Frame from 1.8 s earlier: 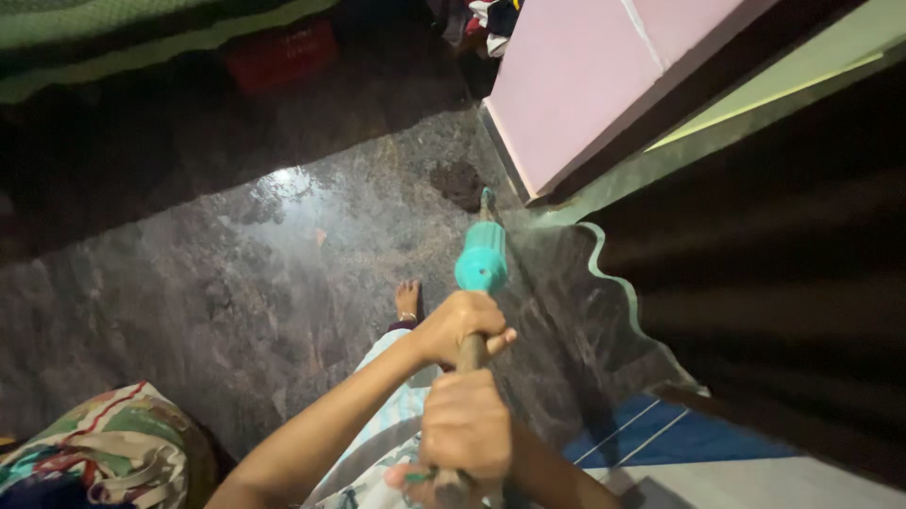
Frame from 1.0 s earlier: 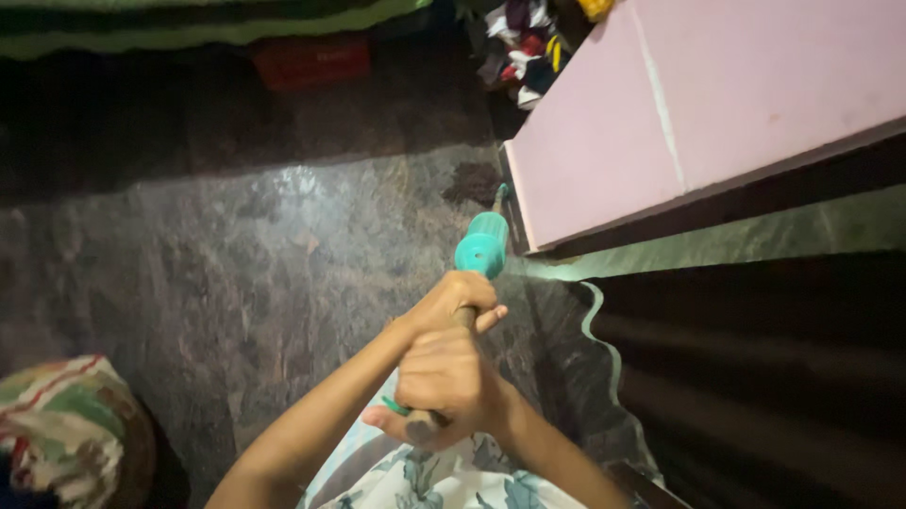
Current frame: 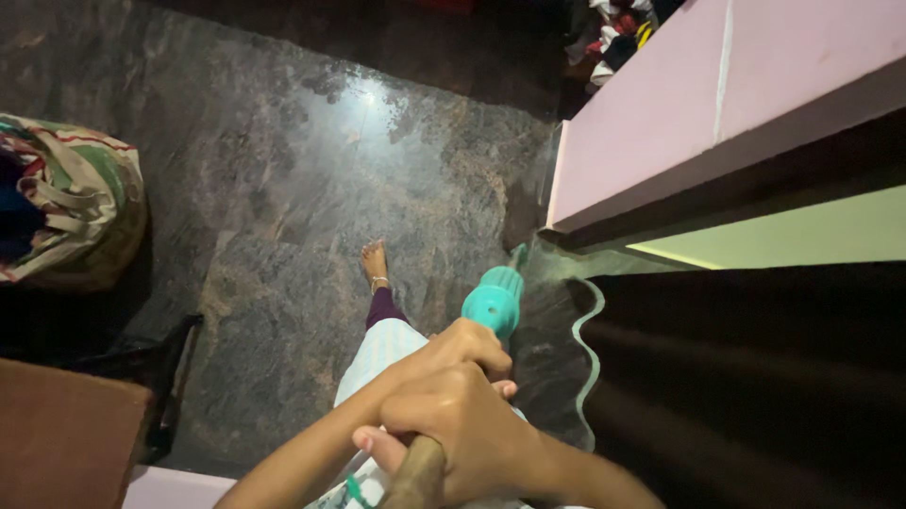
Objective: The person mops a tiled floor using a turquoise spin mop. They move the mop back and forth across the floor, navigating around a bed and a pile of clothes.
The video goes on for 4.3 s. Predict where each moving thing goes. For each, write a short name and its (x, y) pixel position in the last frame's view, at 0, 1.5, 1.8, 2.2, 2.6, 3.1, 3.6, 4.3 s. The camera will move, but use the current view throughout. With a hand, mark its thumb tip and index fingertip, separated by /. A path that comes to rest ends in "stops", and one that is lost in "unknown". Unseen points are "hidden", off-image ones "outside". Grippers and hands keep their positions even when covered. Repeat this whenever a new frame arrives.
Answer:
mop with turquoise wringer and wooden handle: (493, 303) (170, 77) (284, 137) (382, 166) (305, 137) (85, 70) outside outside
left hand: (510, 392)/(476, 377) (289, 135)/(268, 162) (392, 155)/(382, 178) (491, 173)/(475, 192) (425, 139)/(416, 150) (244, 87)/(236, 93) (150, 72)/(140, 68) outside
right hand: (372, 446)/(414, 445) (203, 213)/(240, 177) (376, 231)/(405, 198) (548, 211)/(562, 194) (468, 132)/(467, 139) (173, 59)/(210, 61) (43, 10)/(94, 25) outside

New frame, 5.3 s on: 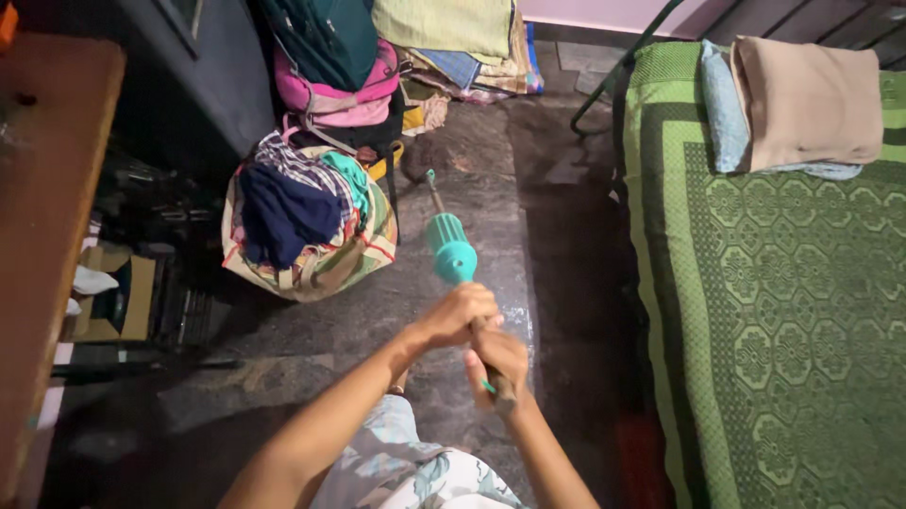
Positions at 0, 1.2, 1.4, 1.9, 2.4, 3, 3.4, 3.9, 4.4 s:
mop with turquoise wringer and wooden handle: (453, 253) (463, 419) (467, 330) (505, 133) (501, 157) (468, 307) (471, 316) (502, 218) (554, 110)
left hand: (501, 322)/(483, 322) (483, 486)/(454, 482) (485, 395)/(456, 396) (506, 192)/(497, 177) (496, 231)/(476, 218) (478, 393)/(435, 369) (478, 395)/(437, 378) (498, 297)/(464, 287) (547, 175)/(548, 156)
right hand: (468, 352)/(481, 363) outside (393, 478)/(422, 484) (434, 217)/(445, 217) (433, 240)/(434, 235) (362, 461)/(410, 463) (362, 449)/(411, 474) (400, 305)/(444, 328) (480, 169)/(503, 183)

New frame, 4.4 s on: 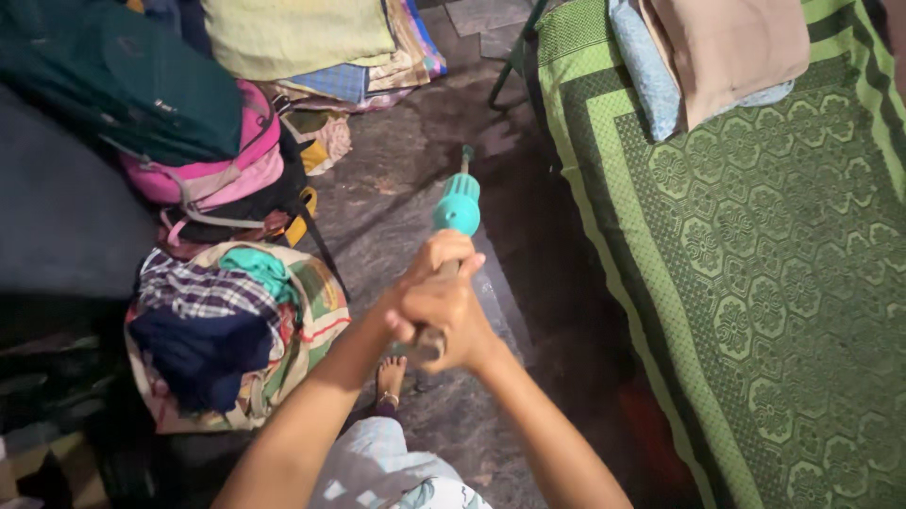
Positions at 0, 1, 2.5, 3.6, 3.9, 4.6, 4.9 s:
mop with turquoise wringer and wooden handle: (459, 208) outside (525, 229) outside (535, 423) (549, 352) (533, 491)
left hand: (476, 275)/(470, 260) outside (515, 306)/(500, 295) outside (504, 496)/(487, 481) (522, 416)/(505, 399) outside
right hand: (396, 319)/(429, 325) outside (443, 336)/(453, 336) outside outside (427, 446)/(451, 458) outside

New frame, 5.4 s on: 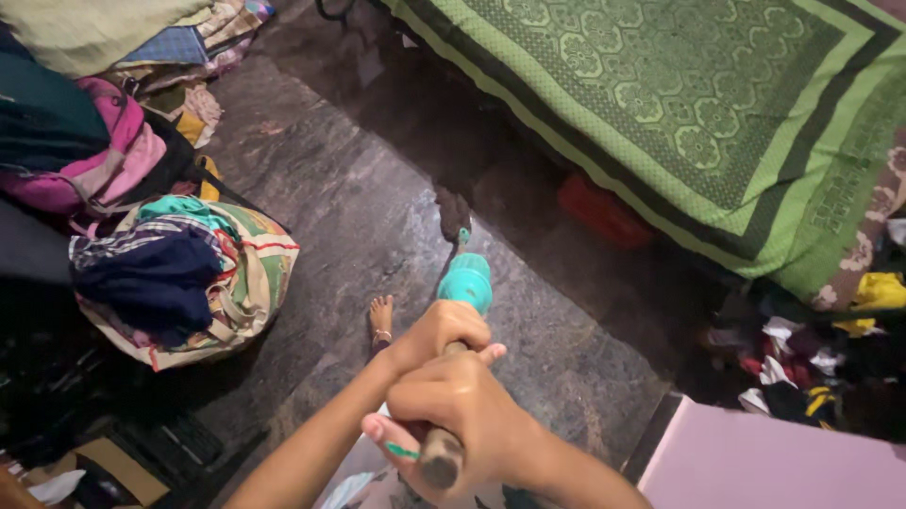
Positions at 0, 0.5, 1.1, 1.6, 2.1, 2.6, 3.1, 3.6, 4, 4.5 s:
mop with turquoise wringer and wooden handle: (464, 286) (476, 240) (470, 85) (473, 115) (519, 311) (545, 311) (536, 184) (523, 127) (504, 210) (500, 466)
left hand: (499, 356)/(456, 352) (514, 328)/(486, 322) (478, 167)/(459, 165) (483, 199)/(463, 193) (519, 409)/(484, 388) (545, 399)/(512, 383) (533, 277)/(511, 268) (517, 206)/(497, 199) (515, 291)/(486, 285) outside
right hand: (384, 429)/(436, 441) (422, 376)/(470, 380) (390, 156)/(429, 163) (409, 190)/(433, 199) (411, 455)/(454, 480) (440, 453)/(489, 459) (445, 304)/(474, 298) (440, 199)/(463, 211) (423, 304)/(456, 317) outside

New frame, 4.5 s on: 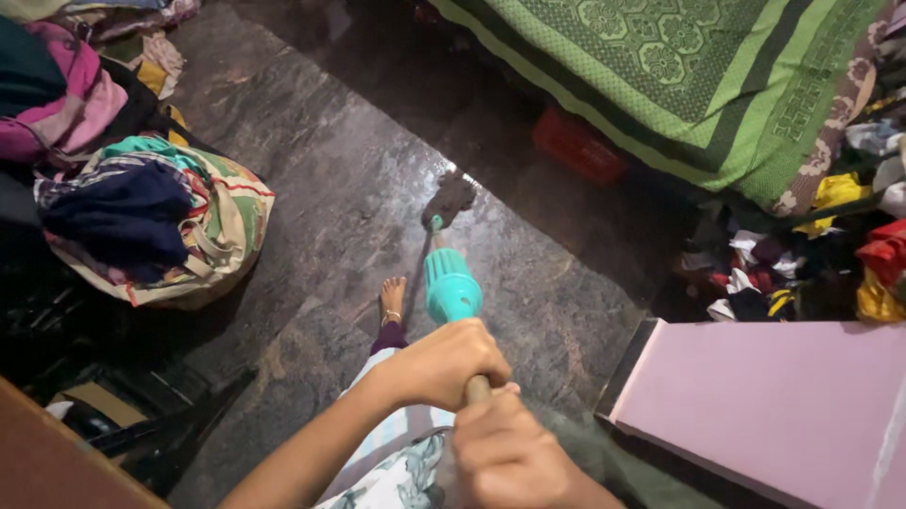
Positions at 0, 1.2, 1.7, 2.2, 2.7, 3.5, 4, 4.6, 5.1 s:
mop with turquoise wringer and wooden handle: (452, 288) (376, 49) (401, 135) (478, 339) (458, 260) (288, 105) (416, 190) (582, 309) (500, 250)
left hand: (510, 395)/(478, 385) (424, 134)/(411, 137) (464, 218)/(445, 218) (568, 401)/(563, 389) (557, 315)/(551, 307) (398, 167)/(392, 159) (521, 218)/(510, 226) (697, 321)/(679, 326) (587, 289)/(604, 258)
right hand: (493, 508)/(509, 483) (350, 122)/(383, 135) (396, 250)/(439, 248) outside (619, 373)/(607, 375) (378, 134)/(403, 159) (547, 248)/(567, 253) (825, 369)/(811, 383) (720, 283)/(707, 297)

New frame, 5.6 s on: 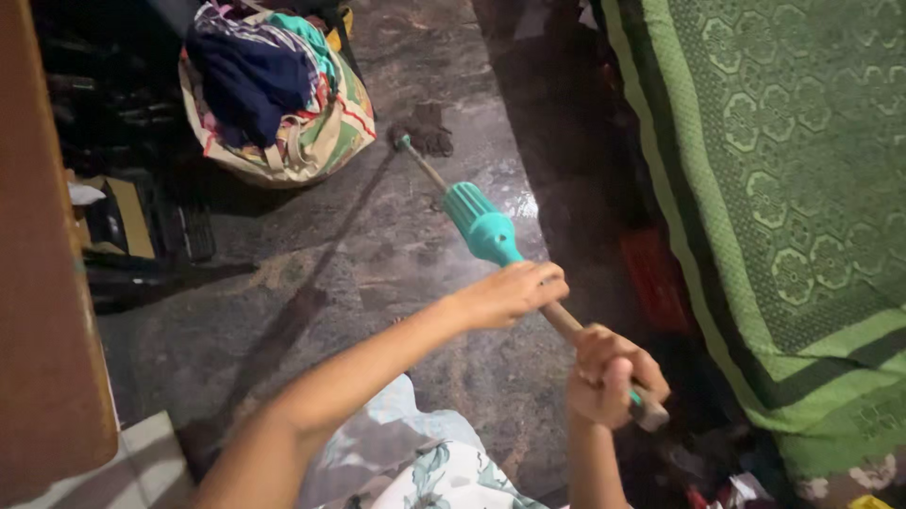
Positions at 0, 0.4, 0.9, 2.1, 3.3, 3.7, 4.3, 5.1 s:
mop with turquoise wringer and wooden handle: (483, 225) (471, 190) (541, 364) (476, 441) outside outside (370, 504) outside
left hand: (529, 305)/(562, 294) (512, 270)/(532, 253) (595, 437)/(610, 420) outside/(557, 480) outside outside outside/(473, 480) outside/(446, 485)
right hand: (624, 361)/(610, 381) (582, 316)/(571, 335) outside outside outside outside outside outside

